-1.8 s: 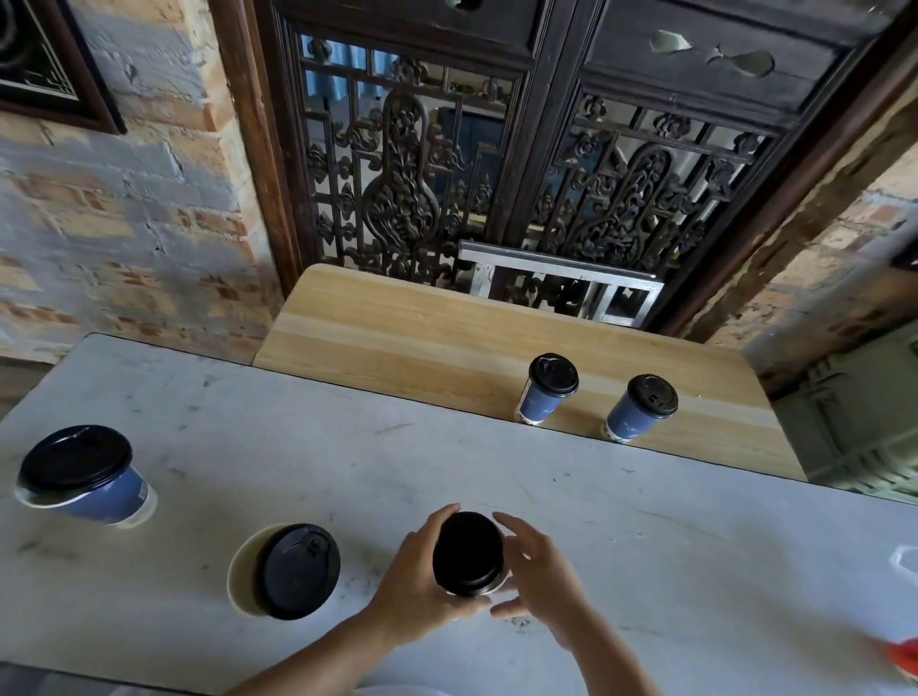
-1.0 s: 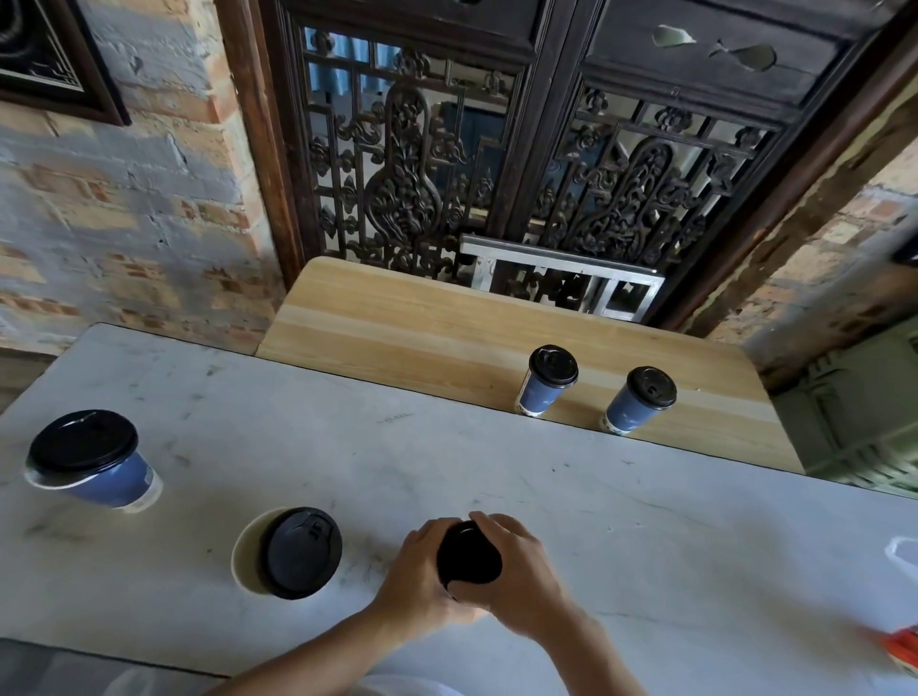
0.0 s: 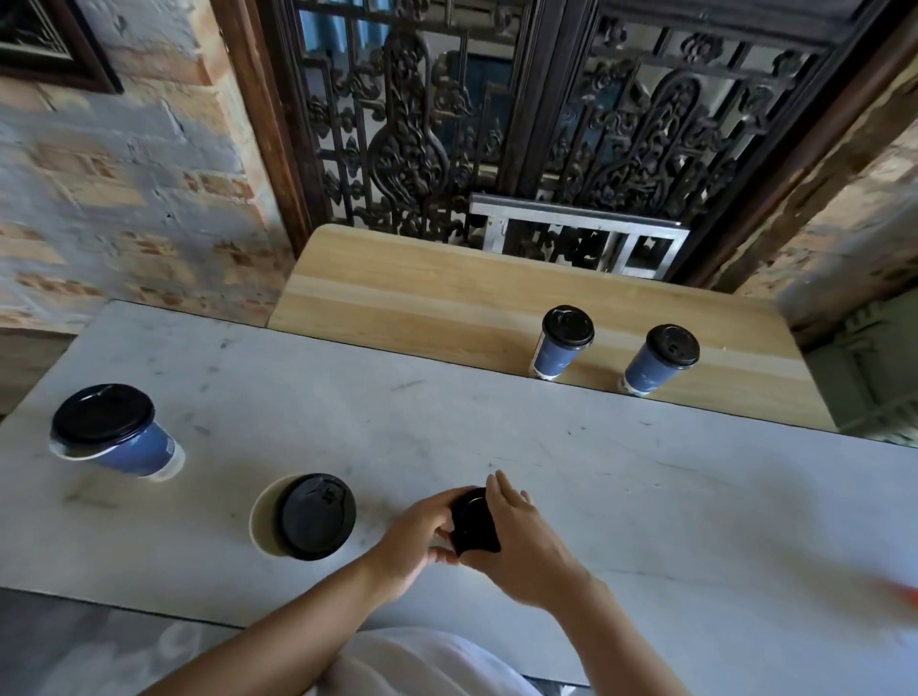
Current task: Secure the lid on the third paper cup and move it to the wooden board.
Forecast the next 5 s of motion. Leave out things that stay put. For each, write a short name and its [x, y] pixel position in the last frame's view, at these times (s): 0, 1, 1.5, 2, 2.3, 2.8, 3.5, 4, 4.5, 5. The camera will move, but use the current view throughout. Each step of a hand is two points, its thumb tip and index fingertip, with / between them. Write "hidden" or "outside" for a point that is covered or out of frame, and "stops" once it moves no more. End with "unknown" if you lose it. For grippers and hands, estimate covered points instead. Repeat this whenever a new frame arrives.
blue paper cup with black lid: [473, 524] [485, 538] [487, 538] [472, 540] [469, 550] [471, 550] [486, 541] [481, 504] [490, 484] [492, 485]
left hand: [463, 506]/[492, 503] [458, 496]/[476, 504] [466, 491]/[485, 498] [433, 512]/[449, 518] [442, 502]/[444, 524] [438, 514]/[448, 531] [453, 504]/[479, 503] [444, 477]/[462, 475] [460, 443]/[472, 466] [465, 449]/[477, 450]
right hand: [459, 545]/[487, 473] [516, 516]/[492, 515] [515, 520]/[494, 517] [504, 524]/[484, 520] [506, 520]/[479, 526] [511, 524]/[483, 521] [523, 515]/[496, 515] [515, 487]/[491, 479] [518, 467]/[497, 467] [518, 477]/[503, 449]

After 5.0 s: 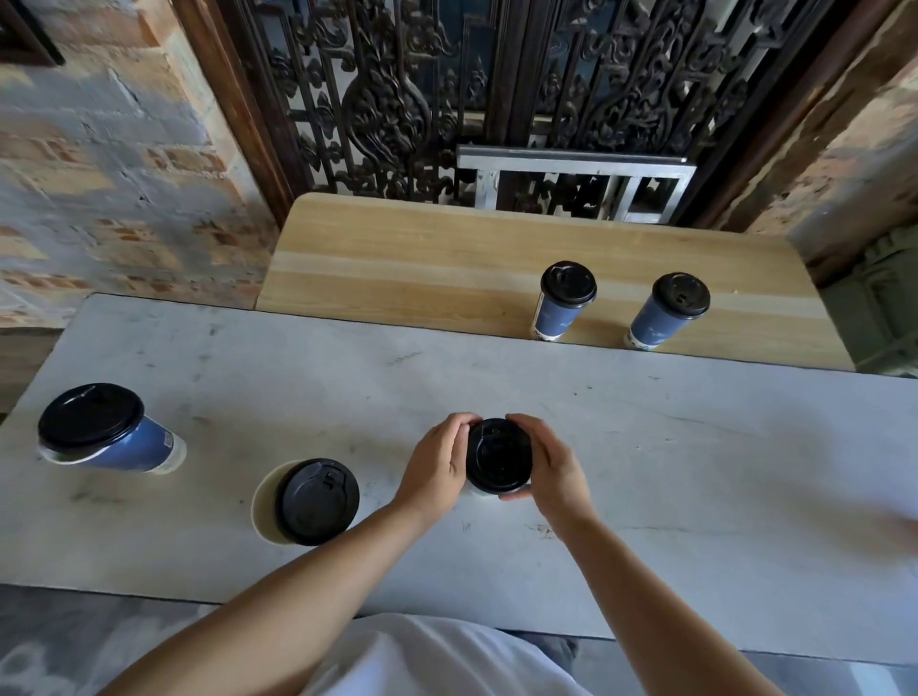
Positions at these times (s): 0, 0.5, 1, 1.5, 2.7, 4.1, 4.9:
blue paper cup with black lid: [496, 458] [497, 459] [589, 482] [640, 458] [464, 262] [479, 301] [428, 270]
left hand: [465, 424]/[479, 423] [460, 430]/[472, 436] [533, 452]/[557, 466] [532, 446]/[509, 454] [466, 487]/[420, 484] stops
right hand: [523, 447]/[506, 421] [529, 441]/[508, 430] [595, 520]/[576, 446] [631, 490]/[613, 446] [471, 282]/[432, 262] [488, 314]/[451, 295] [424, 310]/[431, 258]

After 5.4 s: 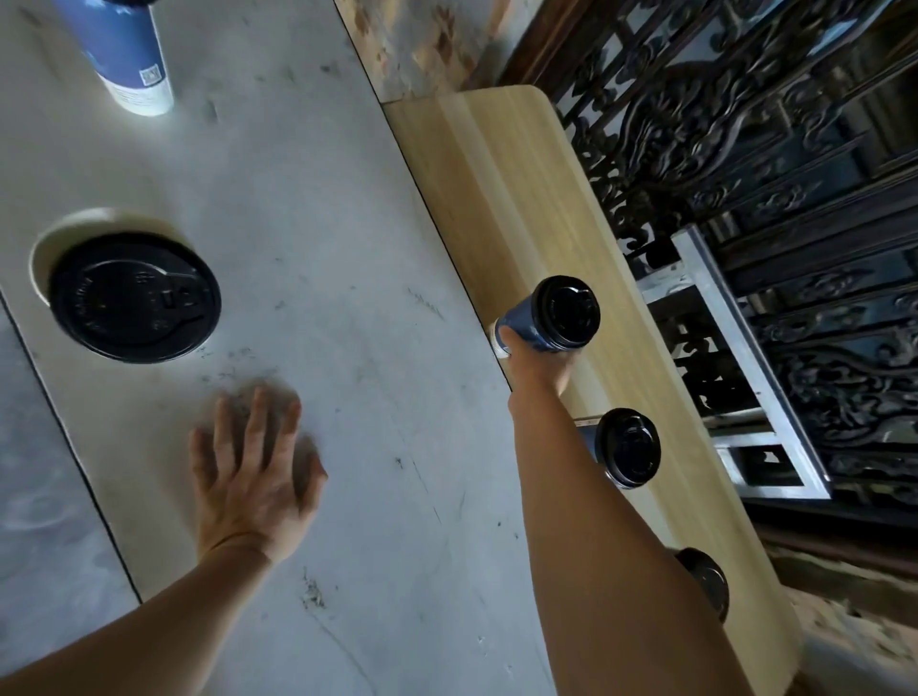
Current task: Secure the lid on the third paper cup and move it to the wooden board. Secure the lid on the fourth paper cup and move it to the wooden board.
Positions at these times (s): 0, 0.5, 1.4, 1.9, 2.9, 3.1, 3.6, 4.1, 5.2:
blue paper cup with black lid: [129, 291] [129, 291] [129, 291] [129, 291] [88, 268] [93, 268] [91, 237] [104, 269] [122, 259]
left hand: [313, 463]/[287, 405] [316, 461]/[288, 401] [210, 658]/[243, 572] [69, 404]/[51, 408] [113, 231]/[146, 231] [108, 217]/[136, 224] [73, 314]/[170, 260] [111, 337]/[165, 280] [173, 196]/[195, 232]
right hand: [498, 326]/[548, 323] [458, 447]/[488, 410] outside/[344, 689] [234, 551]/[305, 534] [158, 300]/[192, 274] [163, 295]/[195, 288] [61, 225]/[159, 201] [86, 308]/[159, 253] [194, 285]/[189, 267]

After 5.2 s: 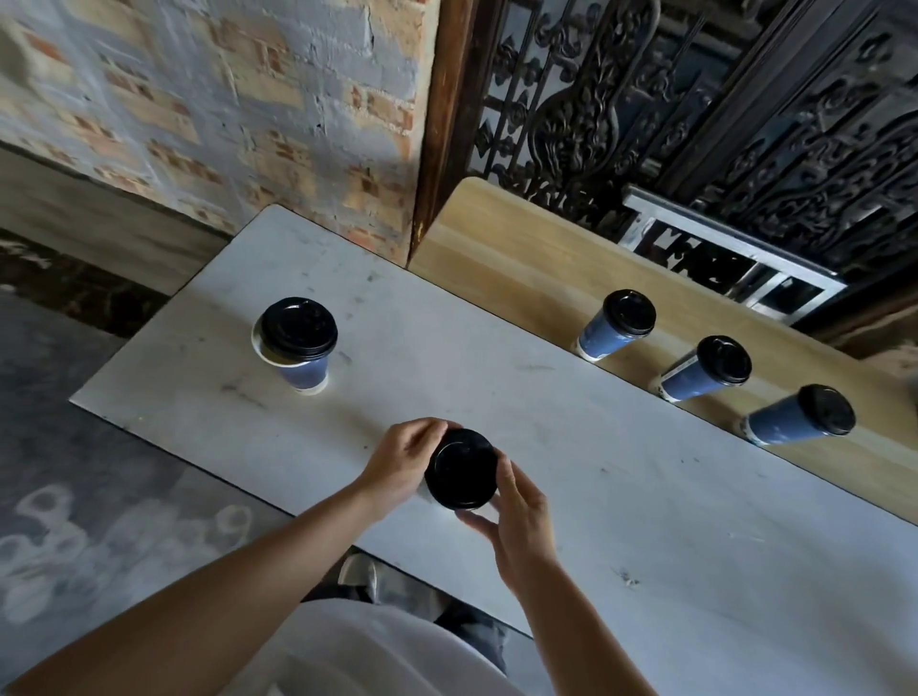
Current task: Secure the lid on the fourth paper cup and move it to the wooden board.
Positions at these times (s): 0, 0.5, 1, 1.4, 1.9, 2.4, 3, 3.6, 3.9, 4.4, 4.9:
blue paper cup with black lid: [462, 469] [464, 471] [461, 477] [453, 472] [457, 473] [457, 469] [457, 471] [456, 474] [454, 473] [455, 471] [449, 486]
left hand: [443, 422]/[462, 431] [447, 427]/[463, 436] [434, 443]/[454, 445] [427, 431]/[433, 448] [432, 430]/[434, 450] [429, 424]/[432, 446] [425, 431]/[445, 421] [429, 433]/[435, 450] [429, 431]/[435, 443] [430, 427]/[442, 434] [413, 434]/[441, 467]
right hand: [499, 455]/[475, 449] [503, 459]/[481, 453] [492, 462]/[477, 463] [489, 463]/[469, 464] [495, 451]/[469, 459] [491, 460]/[480, 451] [494, 452]/[472, 461] [496, 457]/[472, 457] [490, 455]/[465, 458] [489, 457]/[468, 453] [445, 545]/[451, 474]

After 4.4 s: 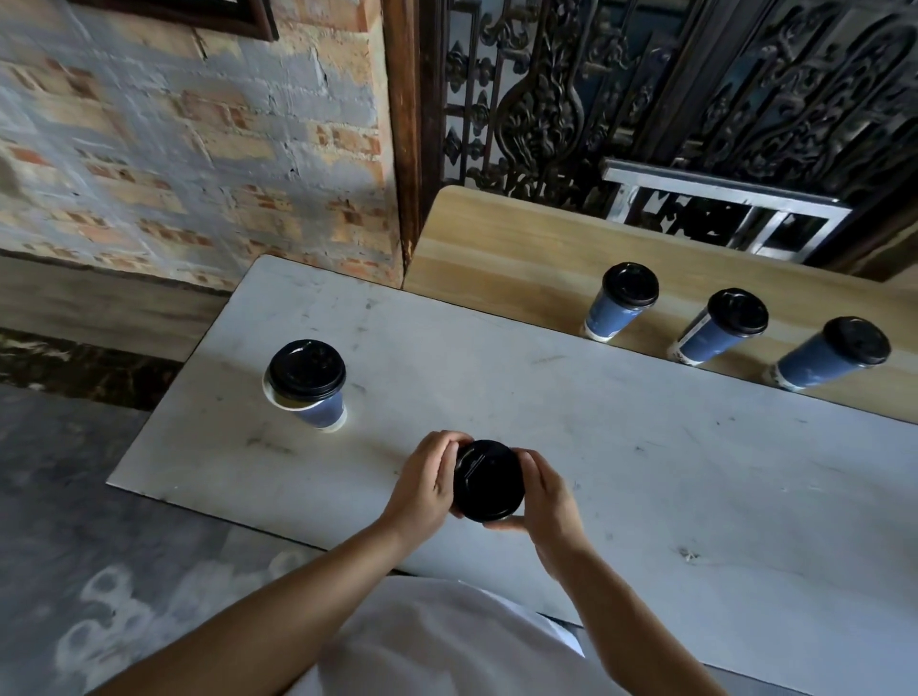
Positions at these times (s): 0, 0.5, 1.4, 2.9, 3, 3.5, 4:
blue paper cup with black lid: [488, 481] [484, 495] [519, 490] [559, 355] [560, 370] [573, 370] [579, 380]
left hand: [454, 441]/[468, 446] [439, 452]/[473, 478] [482, 504]/[441, 474] [479, 493]/[433, 477] stops
right hand: [519, 460]/[497, 460] [493, 557]/[485, 484] [525, 529]/[521, 479] [565, 362]/[537, 353] [560, 382]/[535, 368] [580, 379]/[549, 368] [581, 390]/[555, 377]

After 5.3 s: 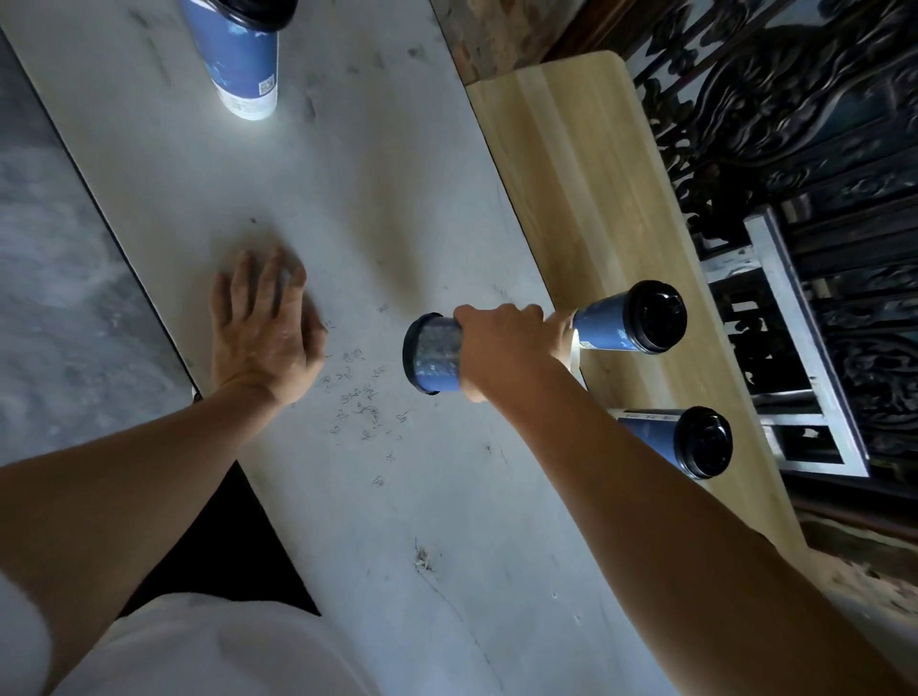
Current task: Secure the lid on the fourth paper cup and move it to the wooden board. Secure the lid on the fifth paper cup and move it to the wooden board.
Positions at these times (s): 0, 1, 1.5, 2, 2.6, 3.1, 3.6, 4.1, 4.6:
blue paper cup with black lid: [483, 350] [604, 189] [590, 206] stops
blue paper cup with black lid: [240, 43] [240, 43] [240, 43] [240, 43] [240, 43] [240, 43] [240, 43] [256, 34] [266, 21]
left hand: [315, 327]/[291, 272] [315, 322]/[290, 274] [316, 327]/[289, 276] [316, 328]/[290, 274] [303, 351]/[317, 312] [108, 95]/[117, 120] outside outside outside
right hand: [483, 370]/[473, 330] [558, 193]/[613, 196] [537, 212]/[585, 218] [538, 262]/[567, 262] [347, 383]/[375, 352] [278, 243]/[302, 250] outside outside outside

